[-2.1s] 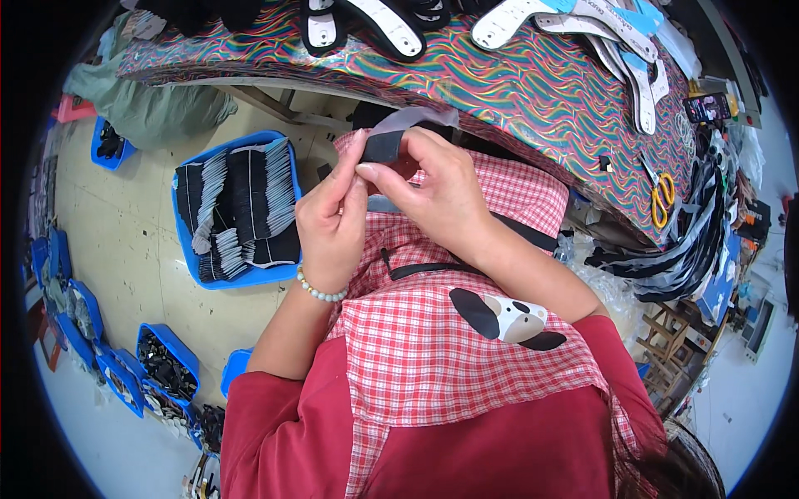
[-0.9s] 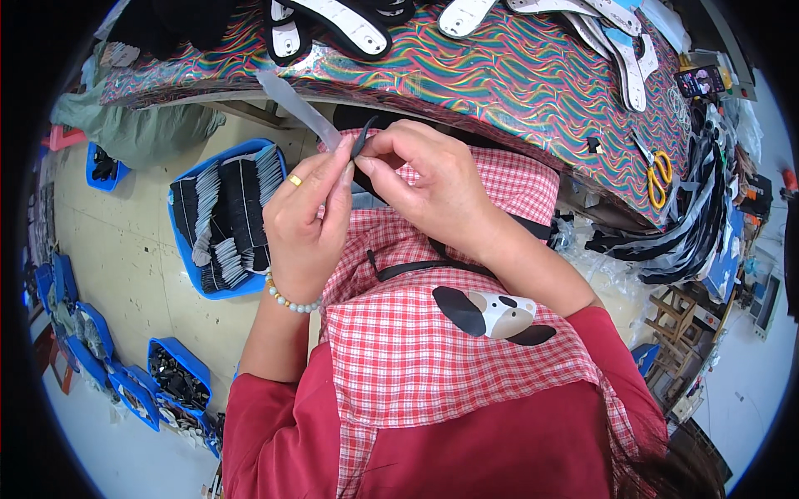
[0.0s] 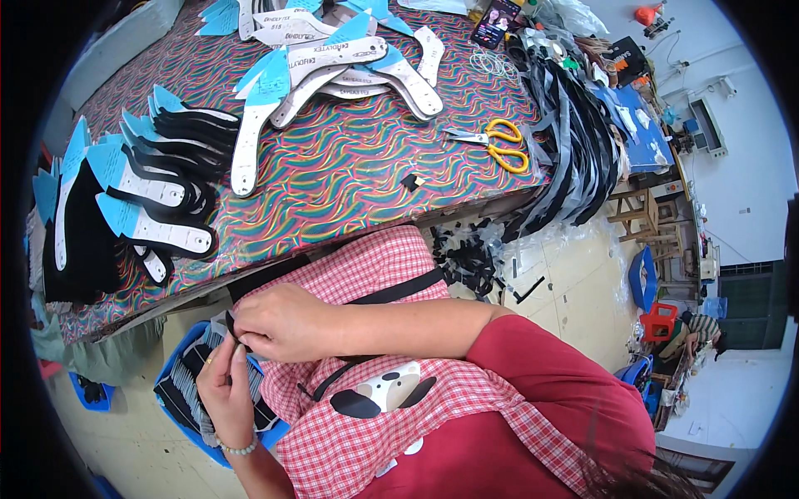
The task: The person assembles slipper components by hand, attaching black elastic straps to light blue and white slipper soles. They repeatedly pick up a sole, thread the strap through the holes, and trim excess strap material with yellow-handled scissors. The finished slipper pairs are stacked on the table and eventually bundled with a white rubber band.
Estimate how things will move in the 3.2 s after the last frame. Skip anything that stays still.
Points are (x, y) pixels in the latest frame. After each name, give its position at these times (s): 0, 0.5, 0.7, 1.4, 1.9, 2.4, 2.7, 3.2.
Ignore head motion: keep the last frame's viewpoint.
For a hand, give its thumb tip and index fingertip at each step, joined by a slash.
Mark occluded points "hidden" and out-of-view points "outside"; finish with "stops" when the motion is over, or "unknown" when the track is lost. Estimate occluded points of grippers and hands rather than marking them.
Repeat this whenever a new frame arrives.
long black strap: (232, 327) (228, 327) (227, 337) (599, 182) (512, 302) (336, 316) (344, 296) (617, 257)
translucent backing strip: (218, 324) (191, 310) (190, 296) (576, 221) hidden hidden hidden hidden
left hand: (234, 353)/(230, 333) (224, 349)/(224, 332) (201, 338)/(207, 323) (171, 373)/(171, 355) (300, 319)/(293, 313) (285, 339)/(272, 318) (288, 340)/(287, 325) (440, 281)/(428, 259)
right hand: (249, 342)/(251, 333) (244, 338)/(247, 329) (241, 330)/(240, 323) (691, 167)/(680, 131) (739, 302)/(738, 296) (383, 309)/(390, 291) (464, 234)/(441, 229) (753, 294)/(751, 276)

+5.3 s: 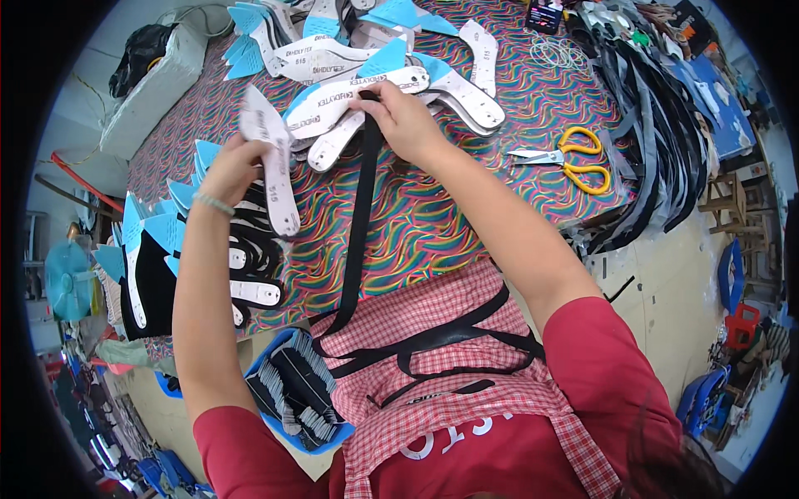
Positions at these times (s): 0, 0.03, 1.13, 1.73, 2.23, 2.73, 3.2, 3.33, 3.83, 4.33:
long black strap: (361, 212) (362, 212) (384, 295) (334, 284) (347, 292) (396, 277) (380, 291) (363, 288) (380, 261) (375, 296)
blue and white slipper sole: (272, 160) (266, 154) (330, 289) (303, 308) (314, 301) (336, 256) (303, 275) (286, 289) (317, 272) (356, 331)
left hand: (276, 146)/(274, 131) (262, 142)/(265, 127) (337, 286)/(332, 263) (291, 296)/(308, 237) (296, 283)/(309, 235) (363, 257)/(365, 237) (311, 259)/(346, 256) (282, 269)/(314, 262) (349, 312)/(359, 290) (382, 335)/(383, 311)
right hand: (363, 104)/(361, 98) (365, 101)/(361, 97) (361, 269)/(360, 251) (351, 295)/(338, 282) (369, 317)/(365, 308) (384, 276)/(392, 260) (377, 272)/(362, 238) (382, 292)/(362, 253) (394, 293)/(394, 259) (388, 319)/(369, 264)

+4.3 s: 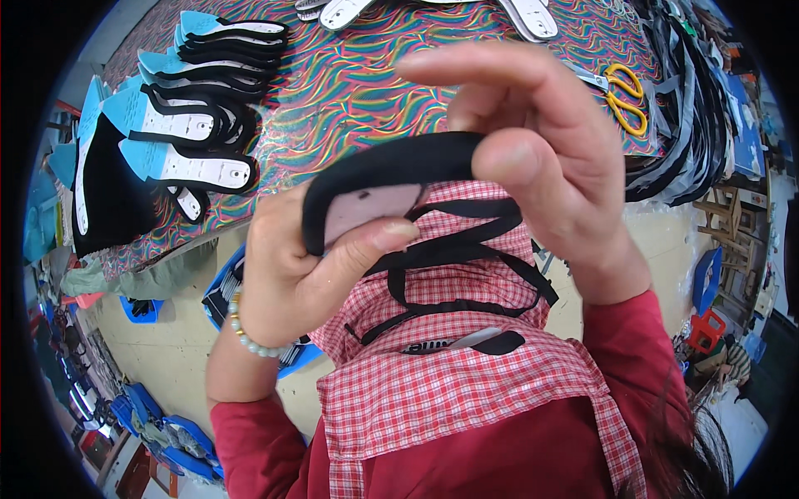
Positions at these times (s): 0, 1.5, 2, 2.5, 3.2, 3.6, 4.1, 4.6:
long black strap: (406, 156) (321, 172) (396, 177) (378, 157) (399, 132) stops
blue and white slipper sole: (362, 212) (290, 200) (350, 164) (292, 178) (301, 121) (328, 188) (184, 88) (166, 81)
yellow-handled scissors: (614, 92) (614, 92) (606, 97) (495, 235) (590, 91) (612, 90) stops
left hand: (401, 225)/(401, 191) (351, 183)/(353, 155) (338, 133)/(351, 121) (278, 121)/(305, 101) (358, 110)/(382, 115) (116, 186)/(232, 30) (217, 152)/(217, 72) outside
right hand: (450, 178)/(414, 94) (388, 206)/(381, 178) (637, 120)/(632, 80) (465, 268)/(455, 171) (594, 109)/(603, 74) (393, 190)/(395, 197) outside outside

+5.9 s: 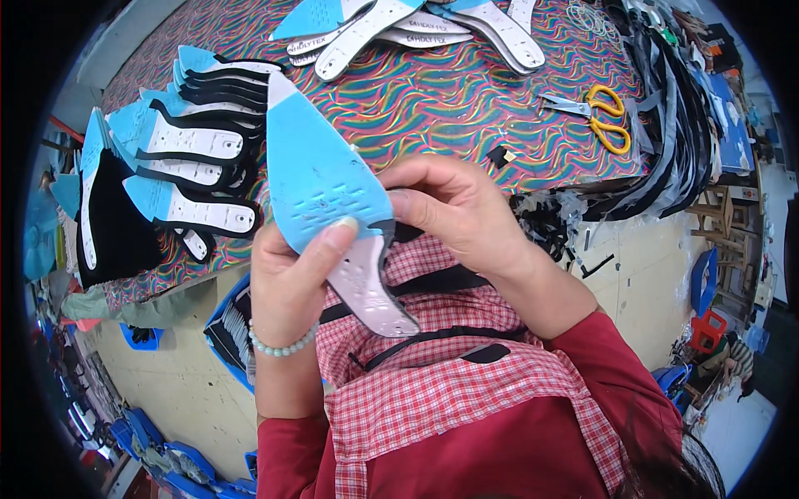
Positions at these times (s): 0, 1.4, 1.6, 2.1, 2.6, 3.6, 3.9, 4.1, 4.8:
long black strap: (390, 232) (350, 223) (357, 228) (397, 211) (391, 240) (393, 204) (382, 199) (362, 189) (362, 238)
blue and white slipper sole: (343, 225) (292, 230) (294, 223) (338, 164) (280, 185) (374, 231) (336, 243) (327, 235) (307, 248)
left hand: (323, 221)/(337, 197) (279, 209)/(298, 133) (286, 200)/(308, 133) (386, 180)/(367, 147) (309, 194)/(358, 189) (348, 251)/(331, 210) (365, 259)/(369, 229) (331, 217)/(341, 179) (332, 249)/(375, 214)
right hand: (391, 192)/(374, 180) (386, 249)/(372, 232) (387, 261)/(380, 250) (382, 217)/(395, 193) (383, 194)/(368, 138) (416, 236)/(401, 196) (430, 192)/(413, 148) (395, 208)/(390, 190) (384, 257)/(387, 237)

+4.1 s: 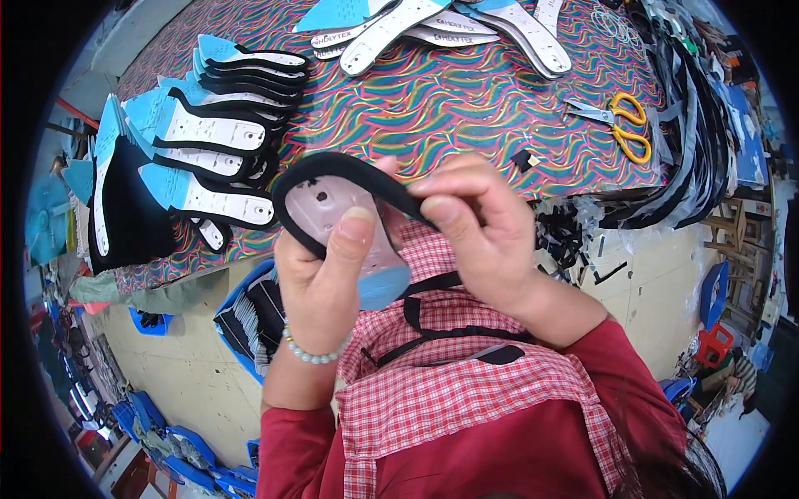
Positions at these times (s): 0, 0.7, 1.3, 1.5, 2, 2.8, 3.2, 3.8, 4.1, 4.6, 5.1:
long black strap: (387, 187) (385, 235) (398, 251) (330, 345) (395, 240) (417, 147) (452, 155) (452, 155) (452, 155) (452, 155) (473, 161)
blue and white slipper sole: (350, 231) (323, 239) (286, 240) (167, 257) (289, 220) (365, 197) (337, 170) (396, 214) (345, 309) (199, 120) (199, 120)
blue and white slipper sole: (548, 12) (548, 12) (548, 12) (548, 12) (548, 12) (548, 12) (548, 12) (548, 12) (548, 12) outside (393, 75)
yellow-handled scissors: (614, 121) (614, 121) (614, 121) (614, 121) (603, 141) (474, 237) (614, 130) stops
left hand: (358, 214)/(367, 176) (359, 247)/(403, 214) (357, 246)/(364, 231) (158, 295)/(168, 279) (273, 194)/(291, 176) (353, 147)/(384, 144) (407, 151)/(428, 159) (322, 162)/(341, 53) (312, 419)/(392, 393) (345, 161)/(350, 88) (464, 148)/(459, 147)
right hand: (421, 208)/(417, 189) (408, 256)/(411, 236) (432, 254)/(416, 235) (580, 137)/(569, 98) (606, 163)/(615, 115) (452, 275)/(463, 200) (632, 145)/(638, 115) (436, 232)/(428, 252) (436, 197)/(426, 197) (530, 5)/(551, 3) (427, 56)/(435, 7)

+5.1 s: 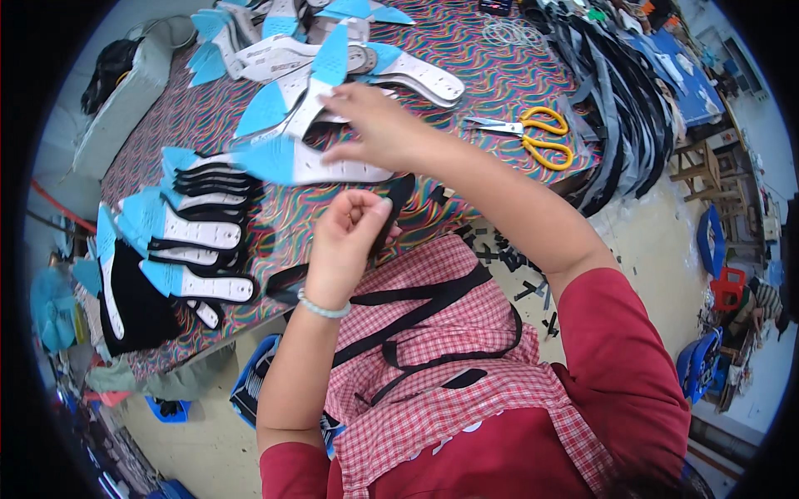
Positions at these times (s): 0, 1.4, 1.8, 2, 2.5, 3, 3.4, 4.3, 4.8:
long black strap: (387, 215) (359, 287) (356, 283) (332, 290) (326, 291) (355, 271) (334, 268) (346, 258) (338, 242)
blue and white slipper sole: (312, 162) (292, 295) (290, 279) (267, 298) (263, 309) (279, 262) (281, 273) (278, 299) (313, 306)
left hand: (377, 206)/(376, 206) (298, 274)/(304, 261) (321, 283)/(317, 265) (306, 276)/(313, 236) (271, 289)/(286, 239) (331, 246)/(311, 218) (287, 254)/(333, 221) (319, 299)/(312, 284) (335, 295)/(331, 277)
right hand: (332, 139)/(327, 94) (343, 268)/(342, 259) (342, 266)/(344, 255) (328, 276)/(328, 275) (350, 309)/(343, 300) (341, 276)/(351, 258) (333, 231)/(322, 216) (366, 280)/(359, 252) (350, 274)/(361, 247)

